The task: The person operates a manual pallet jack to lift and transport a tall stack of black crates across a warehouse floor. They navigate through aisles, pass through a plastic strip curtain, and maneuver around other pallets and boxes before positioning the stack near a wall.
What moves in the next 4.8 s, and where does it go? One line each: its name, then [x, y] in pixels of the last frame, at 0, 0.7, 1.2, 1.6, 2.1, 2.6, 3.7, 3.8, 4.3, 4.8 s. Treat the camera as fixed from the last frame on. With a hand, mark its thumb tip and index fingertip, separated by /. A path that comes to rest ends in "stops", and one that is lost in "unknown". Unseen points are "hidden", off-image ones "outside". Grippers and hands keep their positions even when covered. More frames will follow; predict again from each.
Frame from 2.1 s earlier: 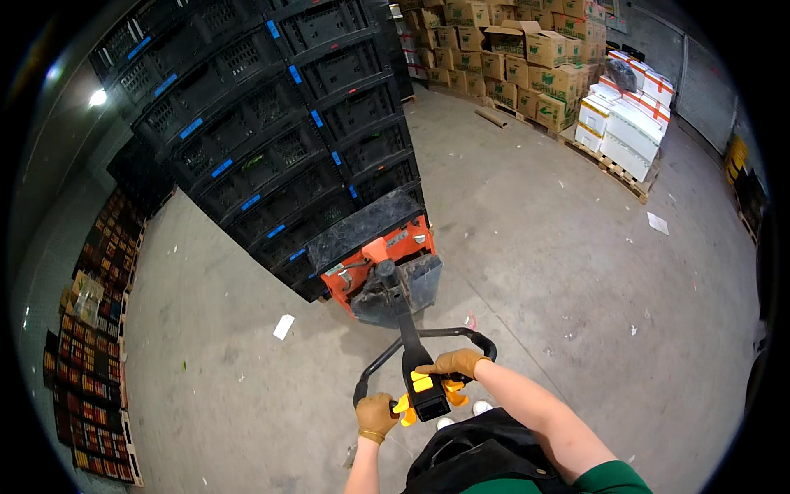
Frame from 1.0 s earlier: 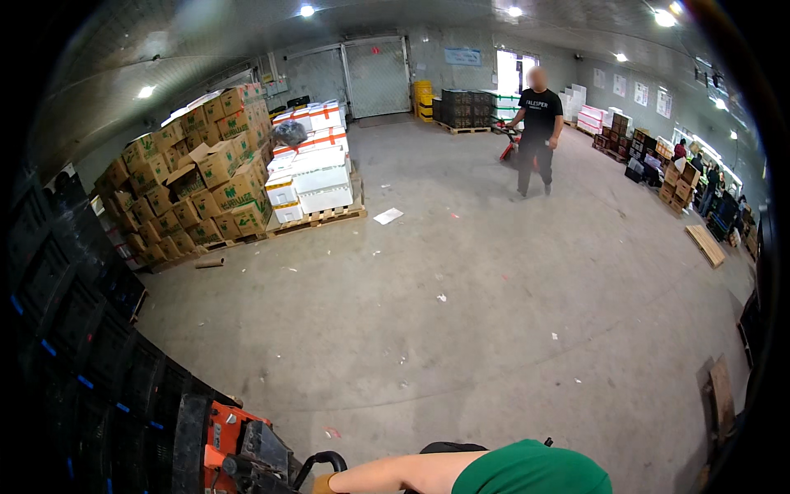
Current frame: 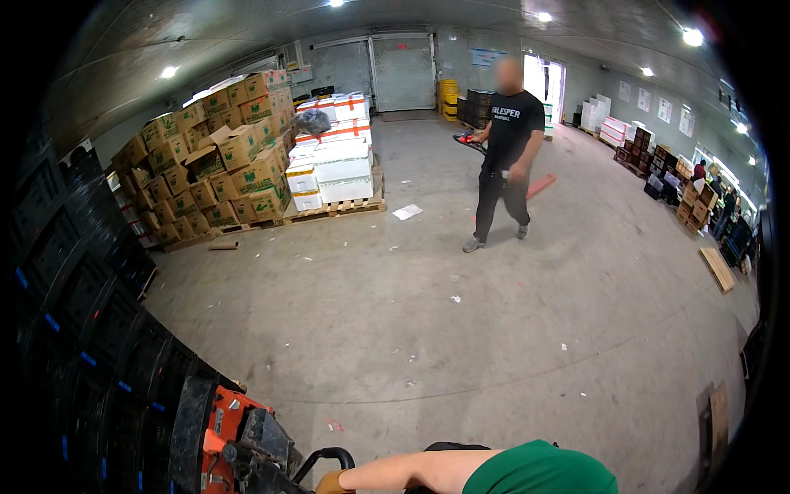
orange pallet jack with black and yellow handle: [235, 450] [241, 463] [238, 446] [239, 454] [238, 453] [241, 452] [240, 451] [238, 447] [243, 426] [248, 430]
tall stack of black crates with blue labels: [80, 364] [65, 378] [74, 380] [70, 382] [72, 379] [78, 385] [94, 396] [91, 391] [78, 354] [82, 348]
left hand: outside outside outside outside outside outside outside outside [349, 479]/[346, 480] outside
right hand: outside outside outside/[379, 490] outside outside/[371, 490] outside/[378, 486] [393, 473]/[382, 457] [398, 459]/[379, 447] [372, 419]/[370, 416] [373, 436]/[370, 434]

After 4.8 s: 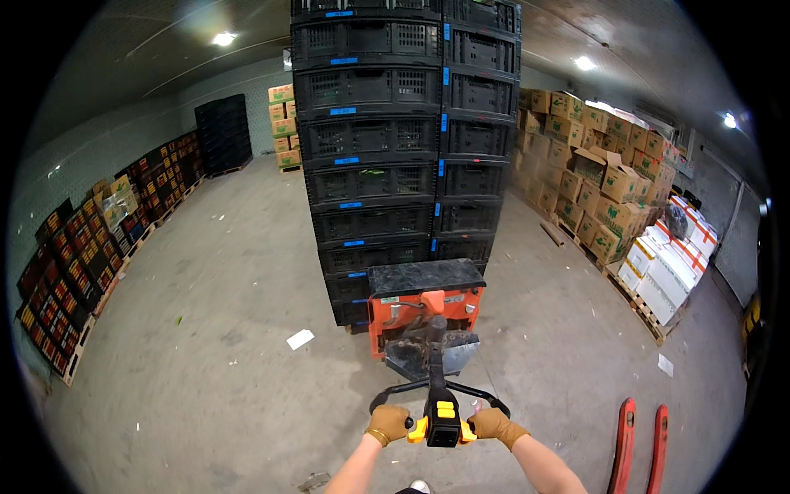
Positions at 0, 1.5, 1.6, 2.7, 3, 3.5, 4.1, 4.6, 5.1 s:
orange pallet jack with black and yellow handle: [434, 324] [472, 363] [473, 362] [475, 376] [474, 374] [459, 364] [465, 372] [474, 376] [477, 383]
tall stack of black crates with blue labels: [405, 161] [451, 180] [451, 180] [470, 193] [467, 198] [459, 179] [460, 204] [479, 204] [497, 188]
left hand: [405, 422]/[402, 421] outside/[440, 487] [444, 493]/[441, 486] [382, 453]/[385, 449] [379, 454]/[380, 450] [357, 434]/[358, 430] [348, 424]/[349, 419] [353, 418]/[357, 416] [365, 416]/[368, 417]
right hand: [473, 429]/[473, 427] outside outside outside outside [398, 491]/[404, 492] [377, 485]/[388, 485] [383, 485]/[392, 487] [384, 482]/[399, 485]

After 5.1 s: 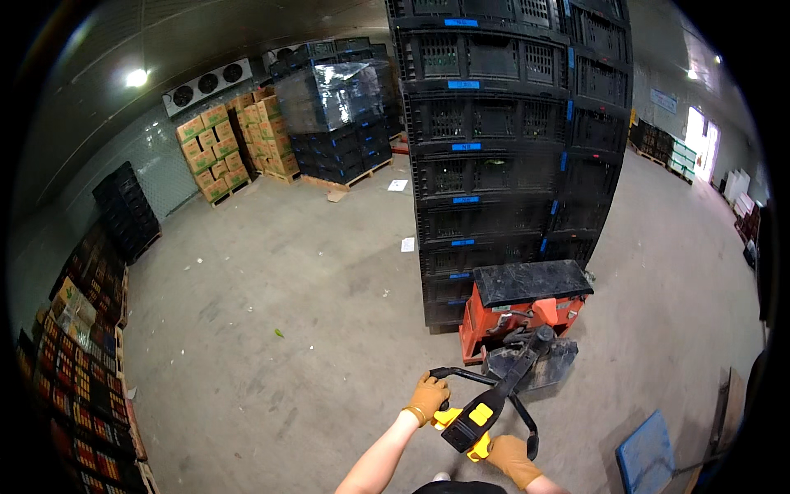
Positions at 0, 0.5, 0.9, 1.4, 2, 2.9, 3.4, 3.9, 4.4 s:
orange pallet jack with black and yellow handle: [533, 333] [520, 340] [504, 329] [486, 334] [503, 326] [490, 328] [478, 328] [480, 330] [474, 317]
tall stack of black crates with blue labels: [512, 154] [502, 160] [490, 172] [468, 181] [485, 195] [473, 172] [459, 171] [461, 161] [449, 154]
left hand: [441, 398]/[443, 398] [408, 395]/[413, 379] [374, 394]/[382, 373] [346, 406]/[358, 387] [357, 397]/[368, 380] [340, 392]/[352, 382] [333, 393]/[341, 384] [331, 393]/[339, 370] outside
right hand: [482, 452]/[493, 449] [448, 439]/[465, 437] [415, 440]/[433, 437] [400, 449]/[411, 449] [401, 454]/[421, 435] [373, 434]/[396, 396] [363, 436]/[386, 399] [374, 425]/[395, 391] [475, 324]/[472, 321]

